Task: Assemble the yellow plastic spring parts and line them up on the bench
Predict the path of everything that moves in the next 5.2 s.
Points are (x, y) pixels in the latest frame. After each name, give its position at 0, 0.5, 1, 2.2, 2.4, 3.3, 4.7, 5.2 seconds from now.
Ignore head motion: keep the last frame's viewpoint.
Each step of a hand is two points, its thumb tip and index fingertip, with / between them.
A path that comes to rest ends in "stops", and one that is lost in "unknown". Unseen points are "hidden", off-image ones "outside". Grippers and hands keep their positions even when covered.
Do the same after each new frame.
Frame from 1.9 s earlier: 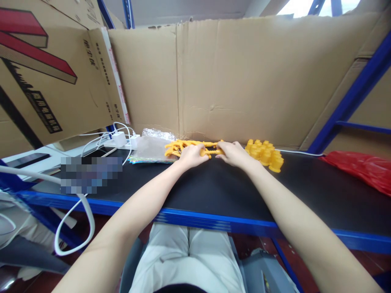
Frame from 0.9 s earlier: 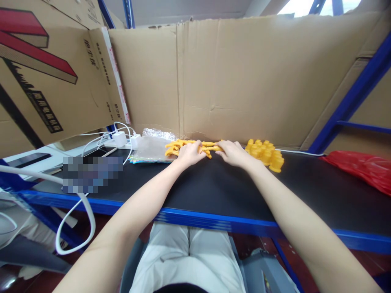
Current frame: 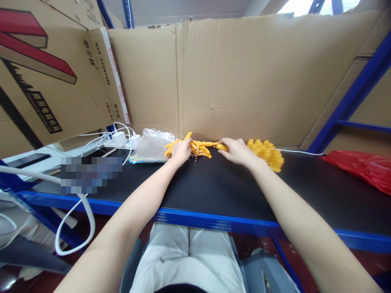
yellow plastic spring base: (222, 147) (222, 147) (249, 137) (251, 144) (251, 145) hidden hidden hidden
yellow plastic spring base: hidden hidden (231, 151) (231, 151) (231, 151) (231, 151) (230, 152) (222, 152)
left hand: (187, 146)/(192, 142) (189, 150)/(194, 142) (193, 152)/(193, 144) (190, 147)/(189, 140) (189, 147)/(189, 139) (198, 155)/(200, 152) (203, 160)/(200, 148) (202, 161)/(201, 147)
right hand: (220, 150)/(219, 146) (219, 151)/(218, 147) (243, 138)/(247, 136) unknown

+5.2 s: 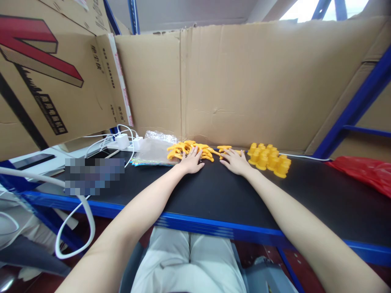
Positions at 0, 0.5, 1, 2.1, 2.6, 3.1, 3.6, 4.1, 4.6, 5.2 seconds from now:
yellow plastic spring base: (224, 155) (223, 155) (222, 156) (225, 142) (222, 146) (221, 156) (219, 153) stops
left hand: (204, 164)/(203, 150) (202, 161)/(204, 150) (202, 162)/(203, 152) (212, 155)/(210, 144) (204, 154)/(206, 148) (201, 153)/(203, 148) (202, 155)/(202, 150) stops
right hand: (221, 160)/(220, 155) (217, 160)/(218, 154) (218, 159)/(222, 161) (214, 150)/(217, 144) (217, 146)/(222, 145) (216, 158)/(216, 156) stops

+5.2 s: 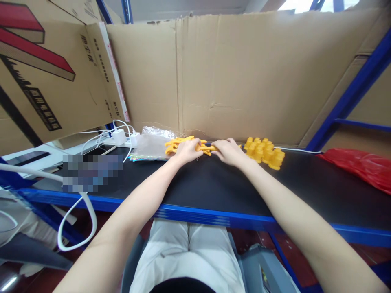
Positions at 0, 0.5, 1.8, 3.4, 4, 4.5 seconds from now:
yellow plastic spring base: (214, 148) (215, 145) (218, 146) (266, 148) hidden hidden
left hand: (201, 151)/(200, 147) (204, 151)/(202, 148) (205, 151)/(203, 145) (193, 149)/(194, 141) (194, 146)/(196, 145) (201, 155)/(204, 149)
right hand: (213, 151)/(212, 148) (217, 145)/(215, 145) (221, 148)/(220, 146) (265, 154)/(263, 154) (242, 145)/(243, 145) (228, 154)/(230, 149)

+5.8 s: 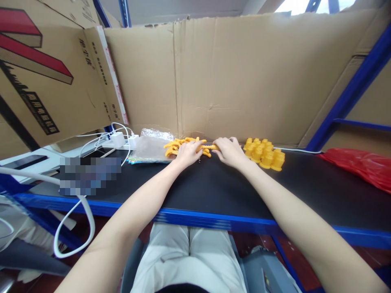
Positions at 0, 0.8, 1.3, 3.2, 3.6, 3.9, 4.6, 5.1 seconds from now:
yellow plastic spring base: hidden hidden hidden (232, 147) (232, 147) (232, 147) (223, 153) (217, 143)
yellow plastic T-shaped plunger: hidden hidden hidden (220, 145) (220, 145) (220, 145) (215, 149) (201, 140)
left hand: (202, 149)/(204, 142) (203, 151)/(203, 145) (204, 151)/(203, 146) (192, 148)/(190, 137) (193, 148)/(191, 138) (195, 148)/(194, 140) (201, 150)/(197, 141) (203, 147)/(205, 136)

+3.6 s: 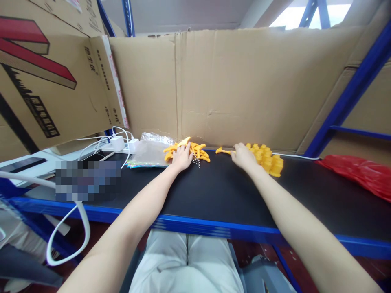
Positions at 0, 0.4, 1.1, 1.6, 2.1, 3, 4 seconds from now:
yellow plastic spring base: (230, 152) (230, 152) (222, 158) (216, 148) (214, 151) (215, 153) (232, 152)
yellow plastic T-shaped plunger: (219, 151) (219, 151) (214, 154) (200, 145) (200, 148) (203, 151) (187, 142)
left hand: (193, 152)/(190, 143) (194, 153)/(194, 145) (200, 155)/(196, 146) (202, 152)/(204, 141) (201, 152)/(203, 146) (200, 156)/(204, 149) (188, 150)/(192, 146)
right hand: (232, 151)/(234, 150) (227, 158)/(231, 151) (221, 161)/(225, 159) (219, 151)/(216, 147) (214, 153)/(215, 152) (215, 155)/(215, 154) (229, 154)/(234, 153)

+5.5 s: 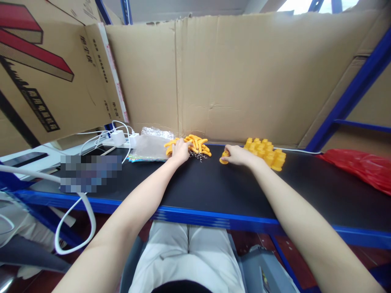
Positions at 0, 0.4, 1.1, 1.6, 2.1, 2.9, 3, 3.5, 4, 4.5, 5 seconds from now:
yellow plastic spring base: (225, 156) (226, 156) (227, 160) (227, 158) (227, 152) (221, 151) (221, 151) (218, 150) (219, 149) (217, 150) (215, 149)
left hand: (188, 148)/(193, 147) (190, 148)/(194, 145) (194, 148)/(198, 146) (193, 148)/(197, 145) (192, 148)/(196, 145) (191, 149)/(194, 145) (191, 149)/(194, 145) (197, 149)/(200, 145) (201, 153)/(202, 149) (199, 154)/(199, 151) (197, 154)/(198, 150)
right hand: (223, 159)/(225, 154) (226, 162)/(224, 156) (227, 164)/(227, 160) (227, 160)/(222, 150) (229, 156)/(227, 151) (222, 156)/(224, 149) (223, 156)/(225, 149) (220, 155)/(221, 148) (220, 155)/(221, 148) (219, 155)/(219, 148) (217, 151)/(219, 149)

